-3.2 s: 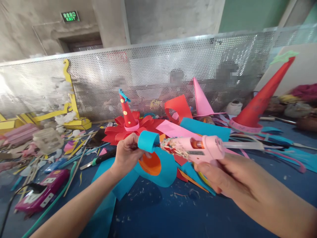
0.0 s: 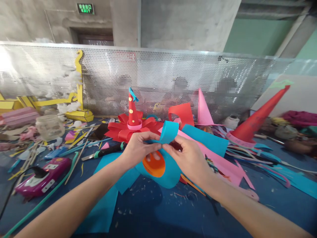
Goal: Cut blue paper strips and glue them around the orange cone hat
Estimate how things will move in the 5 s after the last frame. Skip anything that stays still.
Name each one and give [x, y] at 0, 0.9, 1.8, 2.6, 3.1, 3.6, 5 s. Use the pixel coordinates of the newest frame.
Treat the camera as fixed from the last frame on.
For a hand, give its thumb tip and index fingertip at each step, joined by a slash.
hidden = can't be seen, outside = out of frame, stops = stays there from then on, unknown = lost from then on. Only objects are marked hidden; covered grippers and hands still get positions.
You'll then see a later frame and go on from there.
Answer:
orange cone hat with blue brim: [155, 163] [154, 163] [155, 162] [157, 161] [156, 134] [157, 152] [156, 146]
blue paper strip: [169, 132] [169, 129] [164, 127] [164, 125] [177, 193] [169, 213] [171, 211]
left hand: [164, 146]/[162, 141] [160, 146]/[162, 142] [155, 137]/[161, 137] [160, 139]/[159, 138] [156, 172]/[169, 173] [135, 128]/[132, 125] unknown
right hand: [163, 144]/[165, 148] [163, 142]/[167, 148] [164, 142]/[169, 148] [164, 146]/[166, 144] [179, 169]/[167, 167] [181, 190]/[166, 189] [170, 172]/[169, 177]

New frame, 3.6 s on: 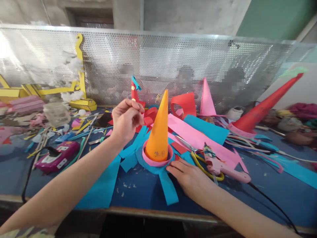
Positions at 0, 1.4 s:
right hand: [180, 171]/[166, 170] [171, 155]/[169, 160]

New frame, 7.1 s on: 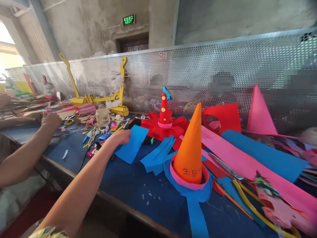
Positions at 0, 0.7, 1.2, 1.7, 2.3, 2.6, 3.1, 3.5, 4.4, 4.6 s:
orange cone hat with blue brim: [190, 155] [190, 155] [190, 155] [190, 155] [191, 153] [193, 152] [189, 160] [190, 161] [192, 162] [195, 163]
blue paper strip: [197, 218] [197, 218] [197, 218] [197, 218] [198, 230] outside outside outside outside outside
blue paper strip: [161, 151] [154, 149] [159, 162] [203, 229] outside outside outside outside outside outside
left hand: [133, 137]/[132, 134] [148, 153]/[147, 153] [166, 181]/[160, 181] outside [177, 180]/[179, 183] [179, 182]/[180, 187] [172, 183]/[173, 187] [170, 185]/[177, 190] [182, 233]/outside outside

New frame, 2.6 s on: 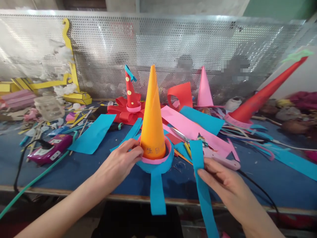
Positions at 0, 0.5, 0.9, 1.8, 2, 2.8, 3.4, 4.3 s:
orange cone hat with blue brim: [153, 127] [151, 135] [151, 135] [152, 135] [155, 136] [150, 125] [149, 133] [146, 132]
blue paper strip: [158, 194] [141, 202] [144, 202] [148, 204] [171, 206] [178, 180] [180, 172] [181, 172]
blue paper strip: [203, 188] [193, 201] [191, 207] [195, 207] [203, 201] [210, 190] [176, 209] [178, 215]
left hand: [141, 155]/[143, 159] [137, 158]/[137, 161] [134, 160]/[141, 162] [143, 192]/[153, 196] [159, 198]/[169, 199] [142, 163]/[146, 165] [141, 167]/[148, 167] [164, 205]/[160, 179]
right hand: [197, 170]/[192, 168] [185, 190]/[176, 178] [180, 189]/[172, 177] [183, 187]/[175, 178] [189, 182]/[183, 171] [200, 173]/[193, 160] [168, 197]/[160, 187] [177, 208]/[169, 199]

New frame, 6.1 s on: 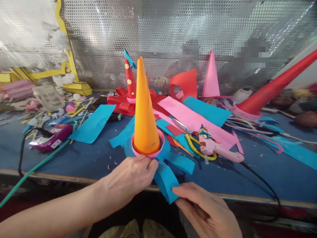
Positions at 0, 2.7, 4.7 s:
pink hot glue gun: [211, 146] [211, 146] [185, 165]
blue paper strip: [181, 163] [181, 163] [176, 176]
blue paper strip: [167, 182] [159, 190] [142, 182]
left hand: [146, 171]/[156, 173] [146, 179]/[151, 175] [139, 171]/[140, 169]
right hand: [178, 202]/[173, 194] [222, 186]/[218, 179] [194, 182]/[190, 175]

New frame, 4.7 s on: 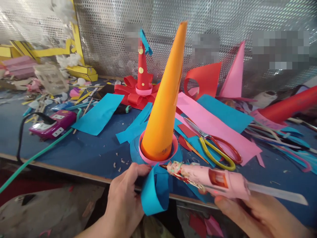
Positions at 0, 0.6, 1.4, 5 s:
pink hot glue gun: [211, 180] [206, 182] [206, 186] [272, 181]
orange cone hat with blue brim: [161, 119] [161, 119] [162, 119] [153, 119]
blue paper strip: [155, 192] [154, 190] [153, 189] [166, 203]
left hand: [151, 178]/[153, 175] [153, 180]/[148, 179] [152, 171]/[144, 176] [155, 186]/[167, 179]
right hand: [216, 199]/[210, 189] [208, 203]/[193, 176] [207, 206]/[193, 179] [266, 193]/[266, 176]

